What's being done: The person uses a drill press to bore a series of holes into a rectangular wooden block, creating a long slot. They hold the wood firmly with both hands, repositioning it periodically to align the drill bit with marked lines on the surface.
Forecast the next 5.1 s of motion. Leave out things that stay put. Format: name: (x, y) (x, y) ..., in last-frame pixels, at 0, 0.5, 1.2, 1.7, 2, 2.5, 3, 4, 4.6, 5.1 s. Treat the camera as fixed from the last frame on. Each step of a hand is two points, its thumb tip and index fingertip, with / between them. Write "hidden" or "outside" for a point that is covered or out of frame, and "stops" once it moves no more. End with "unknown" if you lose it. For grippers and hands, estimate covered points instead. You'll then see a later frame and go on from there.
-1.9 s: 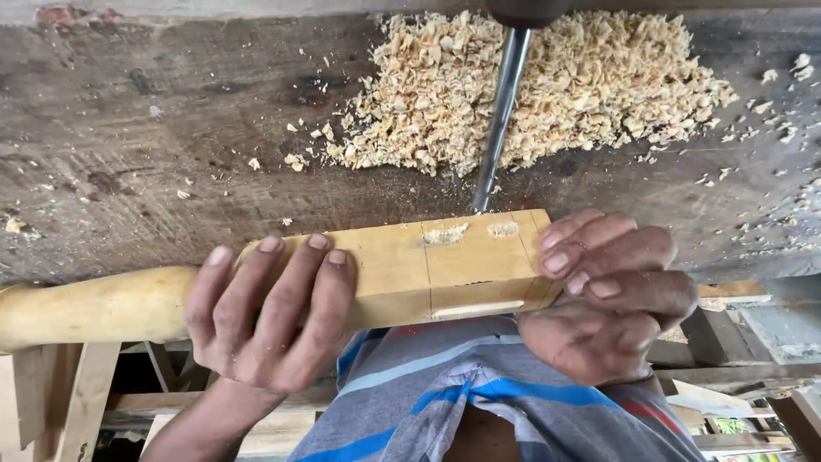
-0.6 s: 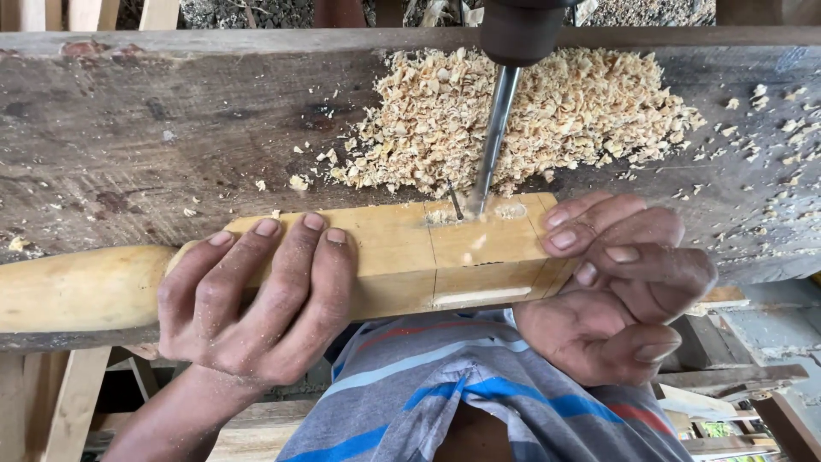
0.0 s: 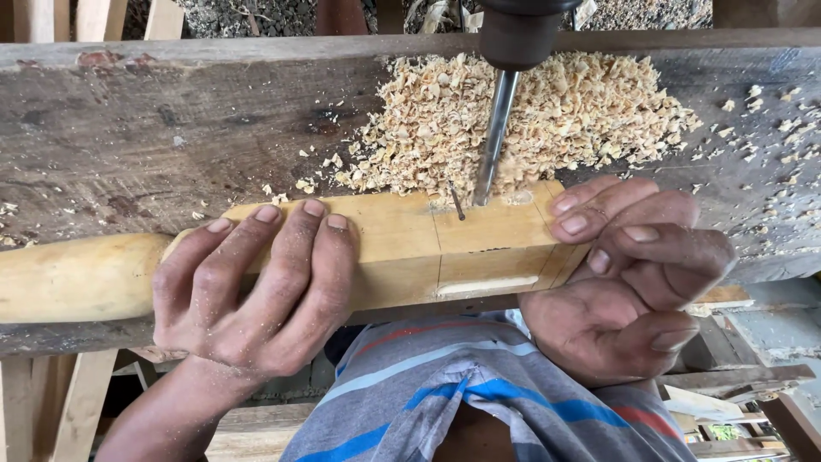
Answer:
turned wooden leg with square slotted end: (272, 254) (263, 259) (306, 261) (288, 264) (274, 282) (272, 267) (289, 245) (315, 240) (293, 254) (334, 283)
left hand: (339, 221)/(338, 227) (330, 221)/(335, 227) (362, 234)/(359, 246) (346, 231)/(343, 243) (335, 232)/(340, 241) (342, 224)/(348, 233) (355, 200)/(356, 210) (379, 196)/(381, 209) (352, 214)/(360, 210) (378, 225)/(394, 209)
right hand: (691, 326)/(636, 249) (698, 343)/(646, 241) (641, 325)/(617, 271) (663, 315)/(632, 246) (700, 310)/(660, 234) (680, 329)/(650, 250) (705, 301)/(672, 235) (615, 214)/(680, 217) (609, 196)/(655, 230) (647, 214)/(681, 246)

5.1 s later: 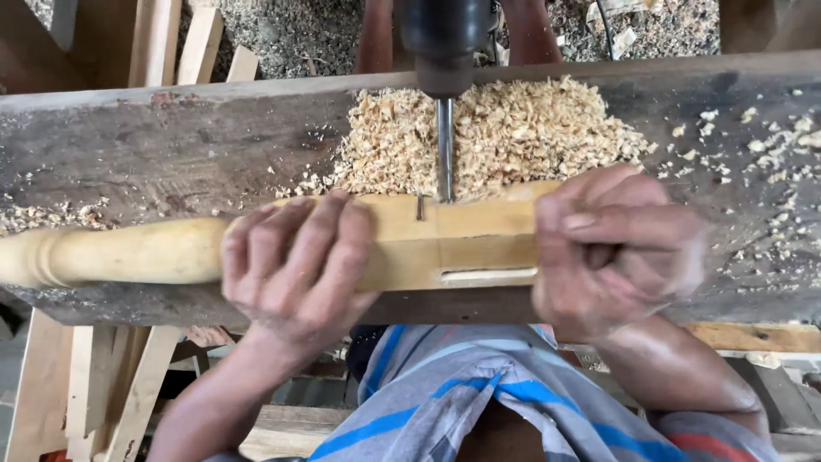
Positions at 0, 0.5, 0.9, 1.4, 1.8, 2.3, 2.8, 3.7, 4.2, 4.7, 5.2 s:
turned wooden leg with square slotted end: (298, 246) (220, 300) (249, 322) (244, 287) (262, 264) (230, 351) outside (409, 417) (410, 419) (401, 423) outside
left hand: (344, 210)/(357, 198) (254, 312)/(242, 289) (317, 325)/(279, 311) (296, 269)/(312, 231) (323, 269)/(318, 236) (328, 367)/(253, 384) outside (475, 458)/(440, 416) (476, 439)/(486, 446) (440, 414)/(425, 409) outside/(416, 458)
right hand: (561, 205)/(589, 232) (493, 210)/(542, 226) (522, 218)/(551, 236) (490, 215)/(516, 231) (508, 180)/(545, 185) (469, 295)/(491, 301) outside outside/(491, 455) outside/(488, 457) outside/(480, 444) outside

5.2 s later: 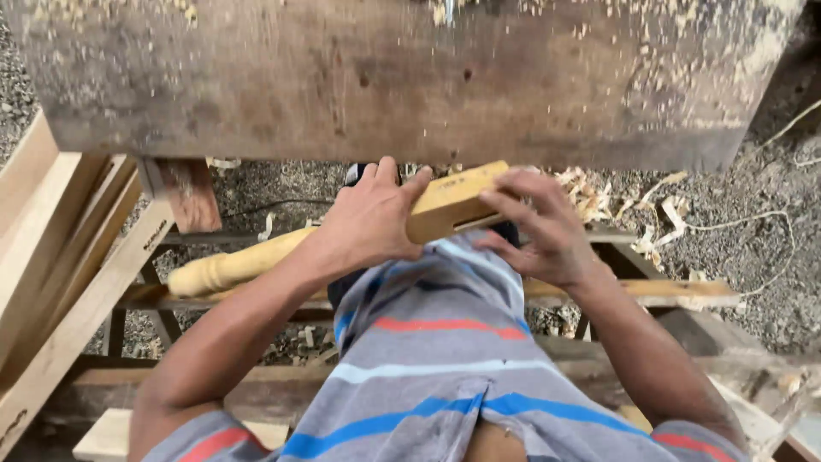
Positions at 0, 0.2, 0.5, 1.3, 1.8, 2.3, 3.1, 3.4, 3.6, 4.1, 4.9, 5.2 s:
turned wooden leg with square slotted end: (353, 234) (336, 142) (337, 31) outside outside outside outside outside outside outside outside outside
left hand: (420, 248)/(428, 171) (416, 169)/(419, 102) (395, 78)/(399, 9) outside outside outside outside outside outside outside outside outside
right hand: (476, 244)/(484, 196) (477, 151)/(498, 97) (457, 73)/(489, 26) outside outside outside outside outside outside outside outside outside

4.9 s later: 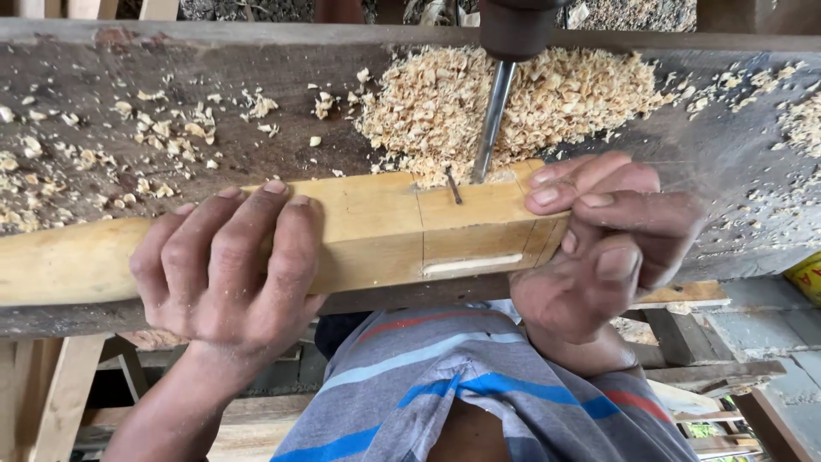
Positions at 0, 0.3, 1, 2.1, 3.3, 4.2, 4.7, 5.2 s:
turned wooden leg with square slotted end: (244, 244) (267, 232) (277, 206) (253, 225) (261, 231) (260, 229) (257, 216) (261, 216)
left hand: (276, 211)/(308, 201) (304, 201)/(314, 205) (323, 195)/(327, 197) (278, 196)/(309, 198) (293, 212)/(313, 215) (294, 212)/(309, 218) (285, 207)/(303, 211) (284, 206)/(306, 209)
right hand: (626, 251)/(603, 225) (594, 253)/(587, 229) (638, 241)/(604, 204) (574, 173)/(612, 189) (538, 235)/(558, 252) (535, 228)/(559, 248) (536, 212)/(563, 227) (534, 210)/(561, 225)

